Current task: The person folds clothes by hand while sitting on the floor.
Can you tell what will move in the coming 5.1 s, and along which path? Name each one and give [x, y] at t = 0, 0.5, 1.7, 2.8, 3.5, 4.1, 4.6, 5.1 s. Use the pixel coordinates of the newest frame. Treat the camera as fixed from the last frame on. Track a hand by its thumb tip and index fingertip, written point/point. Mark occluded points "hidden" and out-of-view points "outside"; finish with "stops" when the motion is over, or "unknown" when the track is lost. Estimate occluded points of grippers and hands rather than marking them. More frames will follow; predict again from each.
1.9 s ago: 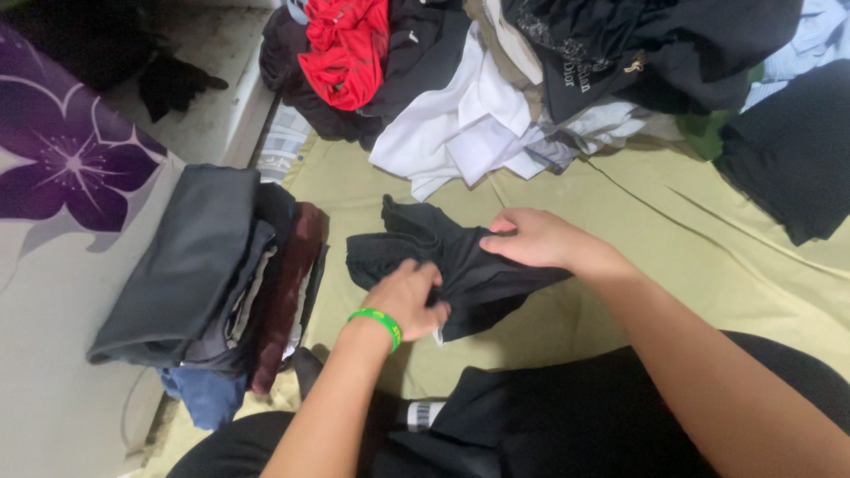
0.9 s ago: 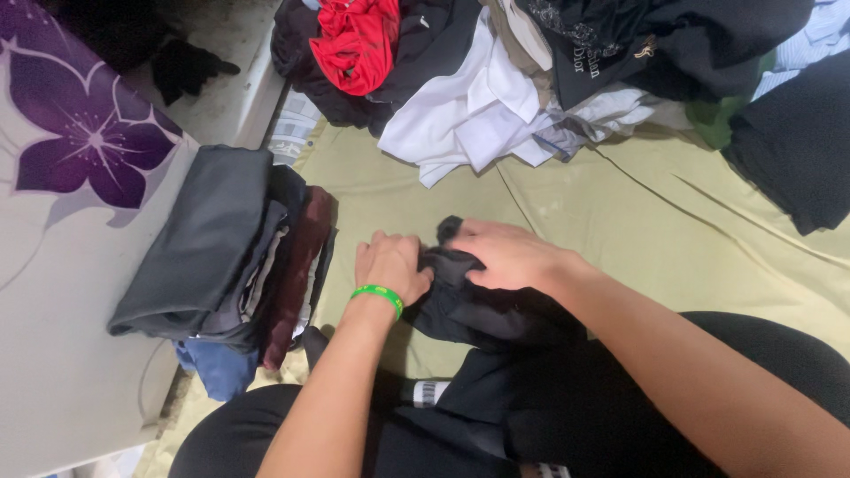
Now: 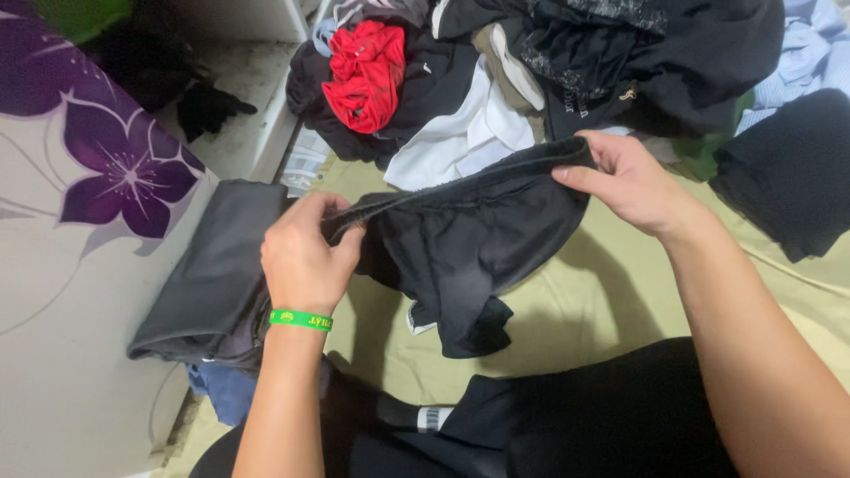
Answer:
black shorts with white side panels: [458, 246] [495, 234] [497, 232] [512, 274] [500, 282] [489, 283] [479, 309] [473, 297]
left hand: [357, 224]/[341, 209] [351, 197]/[335, 171] [336, 176]/[330, 145] [419, 242]/[380, 252] [397, 229]/[394, 209] [419, 231]/[413, 233] [473, 260]/[462, 255] [457, 247]/[449, 230]
right hand: [562, 176]/[551, 168] [662, 154]/[648, 136] [669, 138]/[685, 126] [657, 175]/[666, 152] [617, 190]/[606, 177] [566, 202]/[566, 201] [489, 267]/[481, 260] [487, 277]/[469, 260]

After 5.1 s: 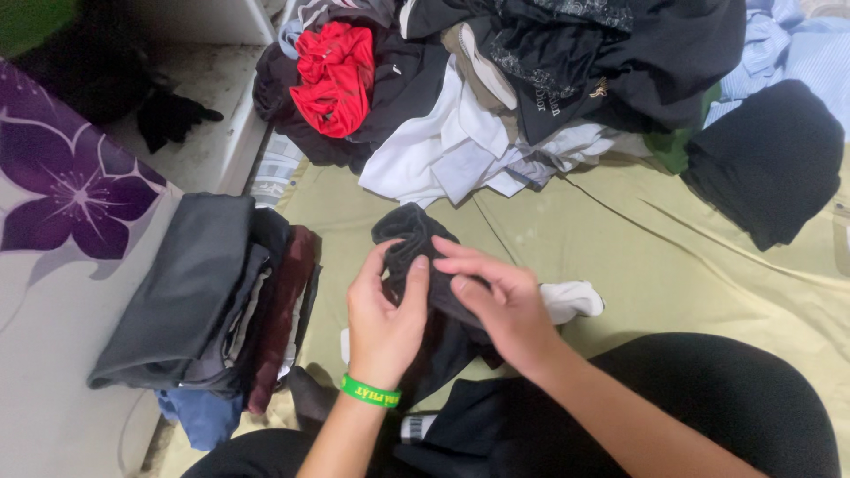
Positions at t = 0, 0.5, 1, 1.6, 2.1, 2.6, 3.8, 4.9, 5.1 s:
black shorts with white side panels: [445, 305] [471, 314] [468, 313] [474, 303] [465, 311] [459, 312] [473, 335] [450, 304] [456, 278]
left hand: [425, 256]/[416, 239] [442, 305]/[458, 274] [437, 295]/[445, 266] [441, 301]/[448, 272] [433, 320]/[435, 271] [471, 350]/[430, 297] [484, 318]/[450, 274] [396, 273]/[404, 223] [397, 229]/[404, 168]
right hand: [458, 284]/[439, 267] [490, 275]/[480, 261] [482, 300]/[513, 301] [495, 265]/[501, 266] [489, 265]/[503, 256] [470, 278]/[465, 266] [478, 276]/[469, 259] [508, 219]/[494, 220] [520, 204]/[496, 213]

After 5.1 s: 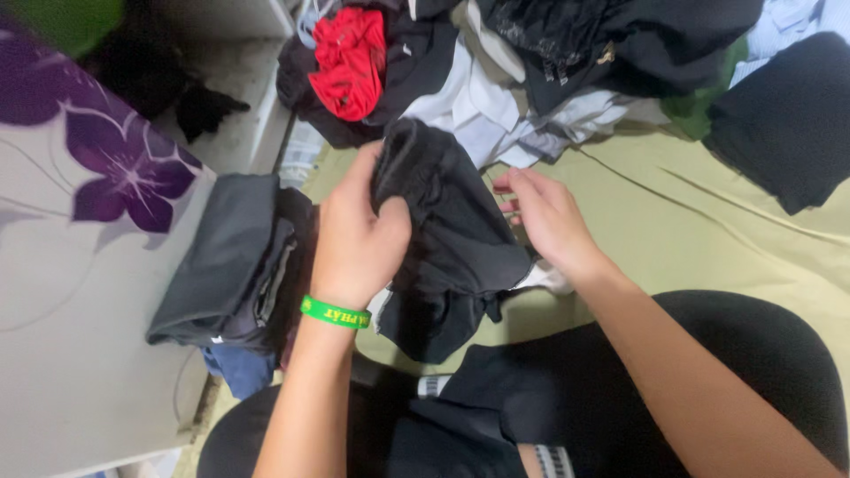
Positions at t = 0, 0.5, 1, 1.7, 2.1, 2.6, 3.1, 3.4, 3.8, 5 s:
black shorts with white side panels: [445, 239] [522, 44] [405, 102] [460, 247] [446, 265] [452, 268] [465, 261] [463, 265] [463, 268] [469, 261]
left hand: [389, 196]/[394, 140] outside [212, 21]/outside [347, 247]/[354, 221] [352, 264]/[337, 235] [378, 258]/[360, 247] [434, 273]/[425, 243] [402, 267]/[368, 252] [401, 272]/[390, 282] [449, 258]/[429, 236]
right hand: [517, 174]/[496, 185] [525, 199]/[528, 182] [576, 161]/[548, 157] [587, 177]/[593, 169] [543, 211]/[543, 216] [522, 251]/[539, 224] [539, 248]/[534, 230] [539, 249]/[540, 230] [520, 249]/[541, 251] [482, 231]/[500, 225]

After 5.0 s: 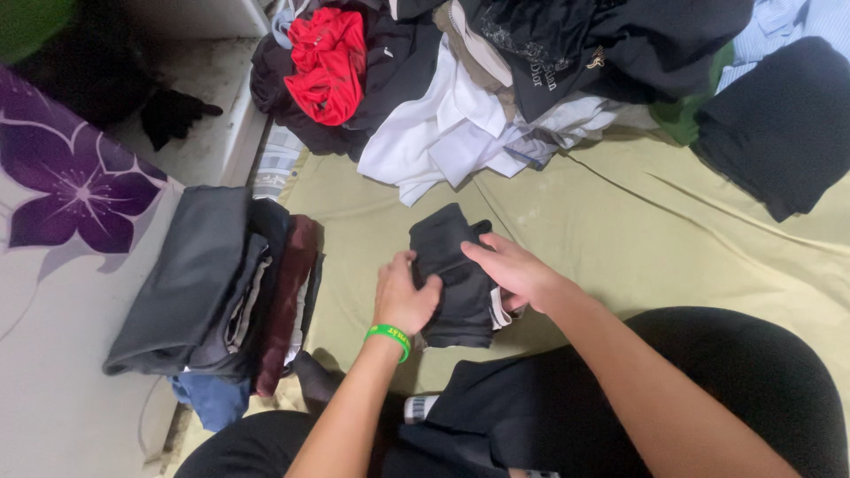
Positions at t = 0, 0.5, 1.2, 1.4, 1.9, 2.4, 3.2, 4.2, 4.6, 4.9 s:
black shorts with white side panels: [454, 276] [467, 267] [437, 233] [443, 240] [446, 242] [434, 253] [449, 231] [156, 199] [139, 224] [145, 261]
left hand: [433, 274]/[413, 250] [435, 268]/[423, 256] [397, 226]/[433, 228] [434, 278]/[445, 236] [414, 281]/[424, 227] [403, 281]/[419, 235] [378, 229]/[391, 203] [167, 252]/[173, 210] [200, 248]/[210, 212] [208, 253]/[198, 219]
right hand: [467, 246]/[486, 238] [480, 244]/[478, 220] [479, 225]/[465, 181] [484, 221]/[463, 196] [504, 215]/[449, 228] [463, 260]/[439, 243] [474, 227]/[456, 212] [123, 206]/[114, 205] [87, 242]/[79, 220] [108, 262]/[103, 260]

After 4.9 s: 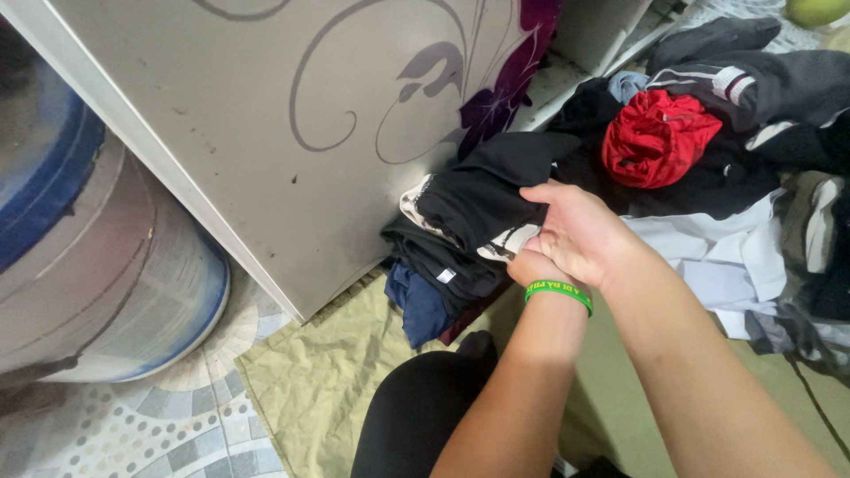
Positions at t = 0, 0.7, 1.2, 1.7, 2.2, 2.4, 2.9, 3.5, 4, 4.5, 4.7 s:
dark grey shorts with gold logo: outside outside outside outside outside outside outside outside outside [791, 392] [732, 374]
left hand: [515, 220]/[535, 193] [592, 224]/[581, 243] [577, 254]/[594, 237] [587, 231]/[600, 221] [645, 255]/[642, 253] [648, 265]/[646, 264] [653, 276]/[649, 281] [662, 285]/[658, 289] [711, 343]/[702, 344] [698, 356]/[686, 354] [685, 353]/[697, 313]
right hand: [526, 189]/[510, 181] [552, 203]/[561, 169] [492, 239]/[490, 193] [535, 214]/[544, 186] [754, 315]/[747, 306] [834, 364]/[833, 349] outside outside outside/[830, 375] [725, 448]/[735, 465] [790, 397]/[759, 422]

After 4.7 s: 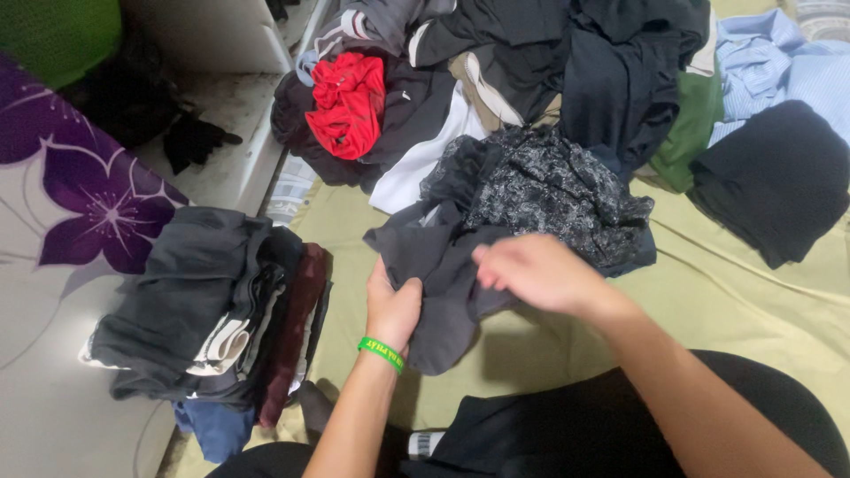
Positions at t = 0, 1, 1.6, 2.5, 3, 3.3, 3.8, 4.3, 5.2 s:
dark grey shorts with gold logo: [438, 279] [505, 284] [474, 353] [463, 334] [475, 335] [469, 335] [455, 341] [466, 363] [444, 305]
left hand: [416, 281]/[409, 241] [376, 306]/[424, 249] [427, 275]/[424, 253] [411, 295]/[433, 262] [439, 296]/[440, 259] [404, 303]/[421, 273] [354, 324]/[382, 312] [363, 330]/[397, 329] [311, 248]/[313, 237]
right hand: [480, 263]/[488, 289] [533, 228]/[518, 214] [459, 316]/[435, 301] [493, 228]/[477, 216] [475, 252]/[471, 249] [509, 208]/[482, 215] [475, 253]/[448, 265] [470, 253]/[447, 241] [550, 194]/[539, 201]

